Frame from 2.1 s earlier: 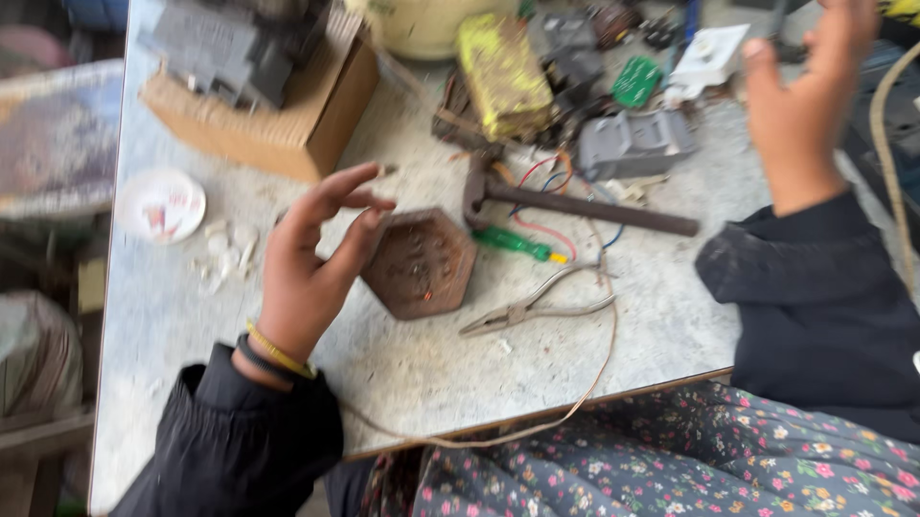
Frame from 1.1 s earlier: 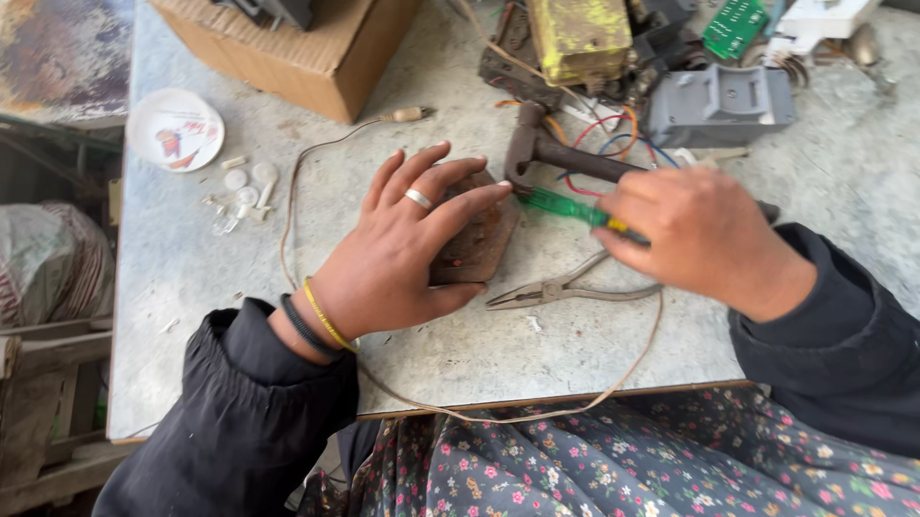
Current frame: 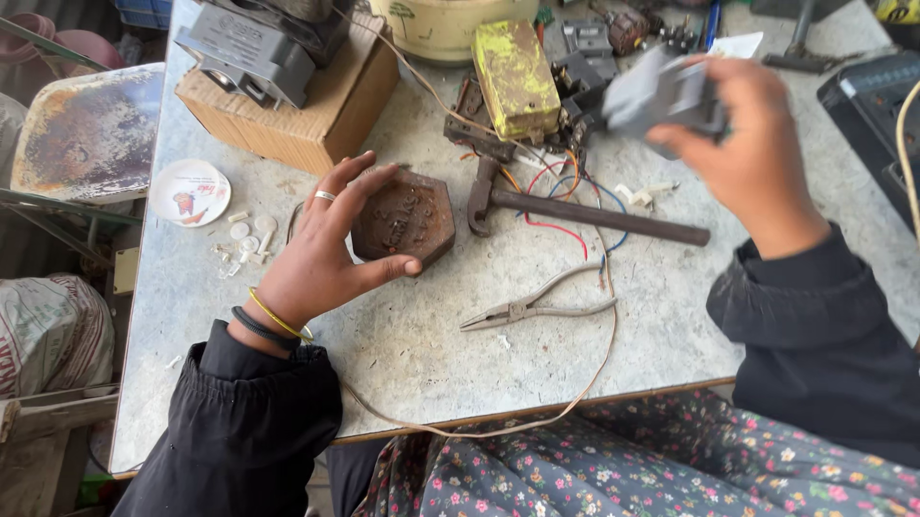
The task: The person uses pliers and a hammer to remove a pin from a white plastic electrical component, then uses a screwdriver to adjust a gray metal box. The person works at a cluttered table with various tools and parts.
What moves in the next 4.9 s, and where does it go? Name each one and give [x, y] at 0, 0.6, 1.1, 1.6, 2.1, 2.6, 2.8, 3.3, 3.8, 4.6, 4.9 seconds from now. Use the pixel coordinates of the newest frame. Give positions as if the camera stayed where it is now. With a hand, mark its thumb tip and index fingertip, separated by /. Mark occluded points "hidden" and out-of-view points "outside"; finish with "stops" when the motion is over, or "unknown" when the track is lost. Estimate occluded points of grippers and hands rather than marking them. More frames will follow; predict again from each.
gray rectangular switch box: [664, 99] [474, 213] [468, 249] [481, 278] [487, 398] [497, 292] [459, 258] [452, 248] [434, 240] [426, 217] [423, 218]
green-handled screwdriver: [770, 146] [785, 149] hidden hidden hidden hidden [729, 131] [741, 144] [684, 179] [549, 259] [548, 259]
small white plastic piece: [634, 195] [647, 176] [655, 164] [658, 91] [243, 240] [266, 238] [266, 238] [266, 238] [266, 238] hidden hidden
left hand: [416, 271]/[389, 168] [478, 205]/[457, 150] [443, 223]/[478, 182] [489, 275]/[511, 213] [493, 412]/[562, 380] [487, 259]/[529, 248] [426, 208]/[502, 204] [398, 192]/[473, 172] [403, 214]/[454, 153] [443, 233]/[427, 147] [444, 233]/[422, 148]
right hand: [652, 135]/[691, 73] [561, 232]/[548, 184] [674, 161]/[674, 153] [654, 110]/[654, 96] [277, 240]/[246, 224] [655, 155]/[647, 133] [734, 181]/[747, 158] [708, 169]/[718, 149] unknown

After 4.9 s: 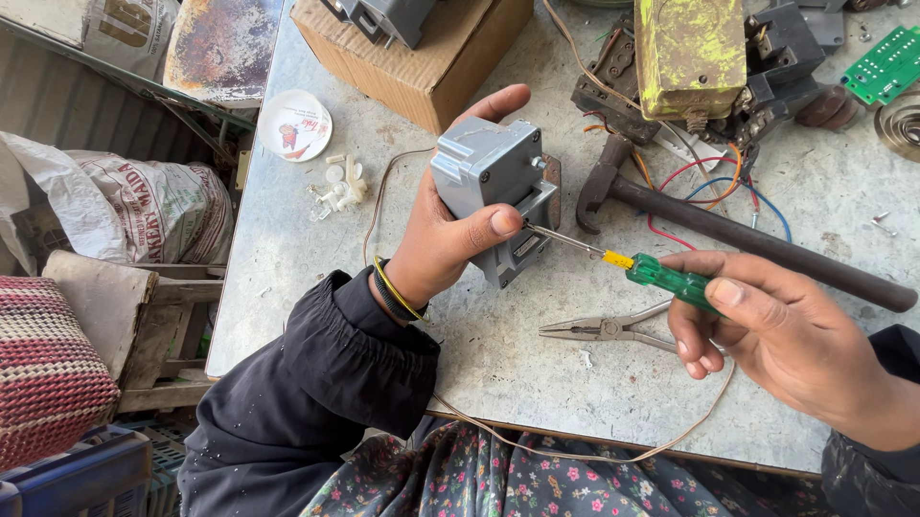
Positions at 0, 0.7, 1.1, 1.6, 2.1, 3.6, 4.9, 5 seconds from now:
gray rectangular switch box: [494, 195] [517, 194] [524, 197] [518, 209] [488, 185] [523, 213] [532, 220] [536, 223]
green-handled screwdriver: [641, 269] [637, 282] [637, 282] [626, 279] [643, 302] [596, 294] [622, 360] [618, 367]
left hand: [513, 222]/[512, 104] [561, 246]/[528, 120] [561, 256]/[538, 120] [567, 247]/[524, 146] [461, 149]/[519, 145] [530, 204]/[533, 150] [498, 178]/[566, 180] [507, 188]/[570, 190]
right hand: [730, 287]/[667, 274] [669, 327]/[657, 288] [653, 311]/[626, 285] [649, 308]/[626, 257] [642, 333]/[616, 284] [641, 319]/[595, 280] [641, 376]/[609, 363] [636, 381]/[602, 370]

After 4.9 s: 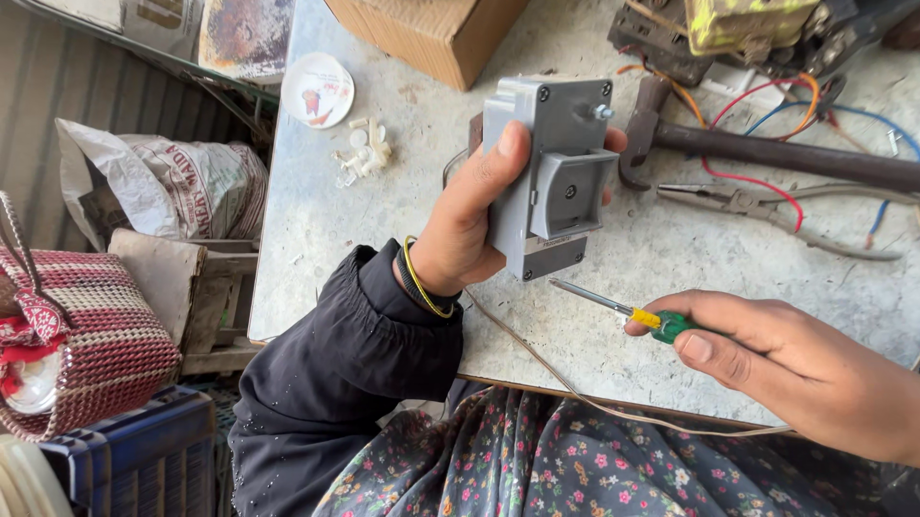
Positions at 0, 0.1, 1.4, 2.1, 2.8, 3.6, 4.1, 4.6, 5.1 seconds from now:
gray rectangular switch box: [549, 175] [554, 178] [590, 201] [558, 176] [551, 195] [583, 218] [581, 251] [581, 258] [647, 241]
green-handled screwdriver: [661, 325] [657, 332] [648, 334] [626, 299] [684, 321] [716, 304] [704, 300] [725, 308] [884, 154]
left hand: [506, 129]/[588, 126] [515, 139]/[593, 137] [601, 232]/[577, 142] [579, 196]/[540, 121] [527, 166]/[581, 142] [582, 230]/[596, 142] [598, 265]/[591, 170] [607, 286]/[595, 186] [630, 288]/[646, 164]
right hand: [683, 342]/[647, 329] [677, 347]/[640, 336] [656, 359]/[632, 321] [647, 337]/[628, 277] [688, 353]/[665, 307] [745, 322]/[700, 298] [733, 306]/[674, 305] [730, 352]/[702, 282] [833, 188]/[834, 136]

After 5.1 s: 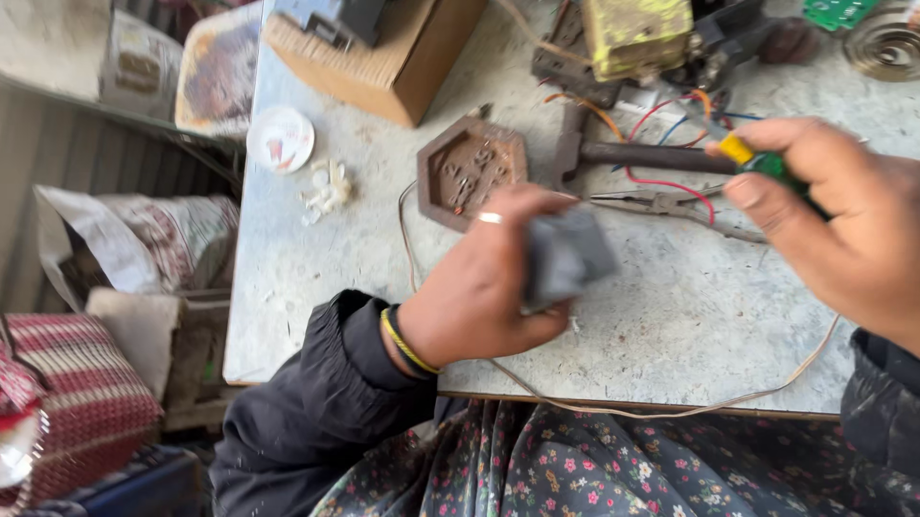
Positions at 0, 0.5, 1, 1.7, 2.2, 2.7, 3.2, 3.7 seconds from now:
gray rectangular switch box: [566, 258] [536, 253] [554, 269] [554, 269] [554, 269] [554, 269] [560, 216] [478, 210]
green-handled screwdriver: [755, 161] [657, 277] [645, 292] [631, 254] [625, 227] [618, 264] [727, 216] [645, 291]
left hand: [564, 302]/[555, 190] [560, 305]/[546, 203] [323, 166]/[358, 165] [561, 283]/[568, 253] [532, 244]/[521, 227] [569, 278]/[553, 231] [554, 252]/[543, 156] [423, 174]/[505, 156]
right hand: [720, 194]/[714, 148] [668, 299]/[631, 277] [635, 307]/[626, 269] [668, 265]/[618, 233] [652, 246]/[649, 205] [639, 287]/[626, 243] [748, 224]/[698, 207] [670, 308]/[630, 289]

